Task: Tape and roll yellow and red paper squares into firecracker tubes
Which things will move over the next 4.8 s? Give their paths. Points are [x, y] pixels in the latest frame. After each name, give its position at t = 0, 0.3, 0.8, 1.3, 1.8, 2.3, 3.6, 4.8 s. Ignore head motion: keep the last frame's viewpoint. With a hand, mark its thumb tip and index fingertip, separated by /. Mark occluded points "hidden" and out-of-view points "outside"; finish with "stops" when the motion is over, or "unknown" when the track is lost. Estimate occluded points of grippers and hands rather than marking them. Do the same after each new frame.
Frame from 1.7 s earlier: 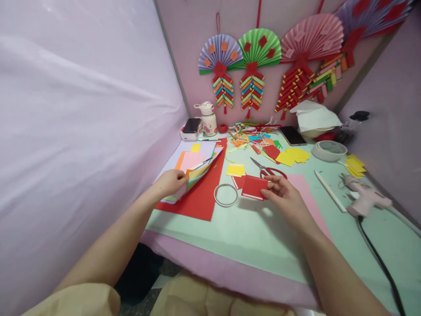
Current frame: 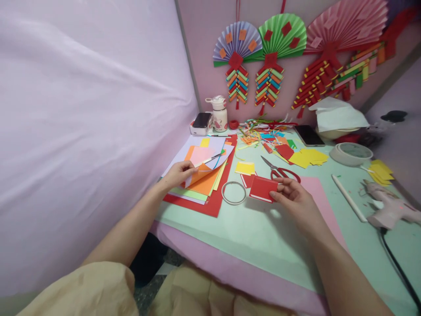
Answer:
red paper square with tape edge: [263, 190] [262, 190] [264, 189] [263, 189] [264, 190] [262, 191] [260, 179] [259, 185]
stack of colored paper sheets: [199, 165] [197, 166] [198, 164] [197, 164] [197, 161] [197, 161] [189, 166] [189, 166]
left hand: [197, 170]/[194, 173] [218, 184]/[214, 171] [209, 170]/[218, 163] [211, 185]/[208, 181] [198, 171]/[196, 172] [203, 175]/[197, 174] [264, 177]/[265, 180] [261, 183]/[264, 184]
right hand: [271, 190]/[275, 181] [269, 191]/[273, 182] [272, 191]/[275, 181] [272, 191]/[274, 182] [271, 192]/[274, 183] [270, 192]/[273, 183] [268, 180]/[271, 173] [269, 179]/[274, 175]

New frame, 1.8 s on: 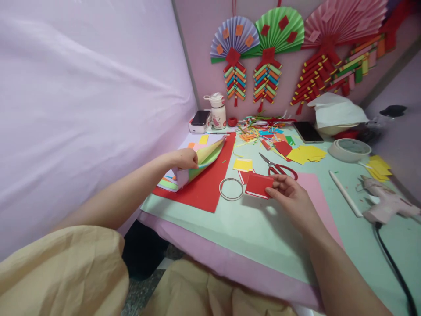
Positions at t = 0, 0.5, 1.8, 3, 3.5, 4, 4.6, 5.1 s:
red paper square with tape edge: [259, 186] [258, 187] [256, 175] [255, 181] [255, 181] [254, 180] [258, 191] [258, 190]
stack of colored paper sheets: [195, 158] [196, 158] [188, 163] stops
left hand: [196, 168]/[194, 169] [200, 171]/[195, 171] [259, 173]/[261, 176] [257, 179]/[260, 181] [257, 179]/[258, 182] [254, 180]/[257, 181] [258, 189]/[260, 190] [259, 188]/[260, 184]
right hand: [266, 187]/[270, 179] [265, 188]/[269, 179] [263, 176]/[267, 169] [265, 175]/[270, 171] [273, 170]/[275, 171] [283, 167]/[282, 171] [277, 151]/[278, 153] [288, 129]/[294, 122]

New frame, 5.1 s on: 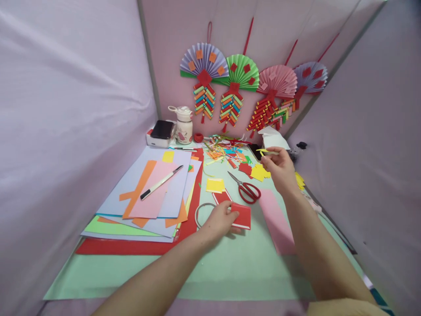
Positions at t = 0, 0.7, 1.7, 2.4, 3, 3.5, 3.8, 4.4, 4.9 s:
red paper square with tape edge: [239, 216] [228, 197] [235, 203] [238, 204] [238, 205] [237, 205] [237, 205] [237, 202] [236, 201]
thin yellow paper strip: [267, 152] [266, 203] [245, 196] [241, 199] hidden hidden hidden [239, 199] [238, 198]
left hand: [241, 214]/[239, 208] [228, 194]/[221, 186] [236, 203]/[234, 201] [239, 201]/[240, 205] [239, 206]/[239, 215] [238, 205]/[243, 210] [237, 205]/[244, 207] [238, 203]/[242, 198] [236, 202]/[239, 197]
right hand: [263, 158]/[265, 152] [268, 192]/[268, 195] [247, 197]/[246, 201] [244, 199]/[242, 201] [242, 202]/[239, 205] [240, 201]/[240, 205] [240, 202]/[241, 207] [239, 201]/[243, 205] [242, 199]/[243, 202]

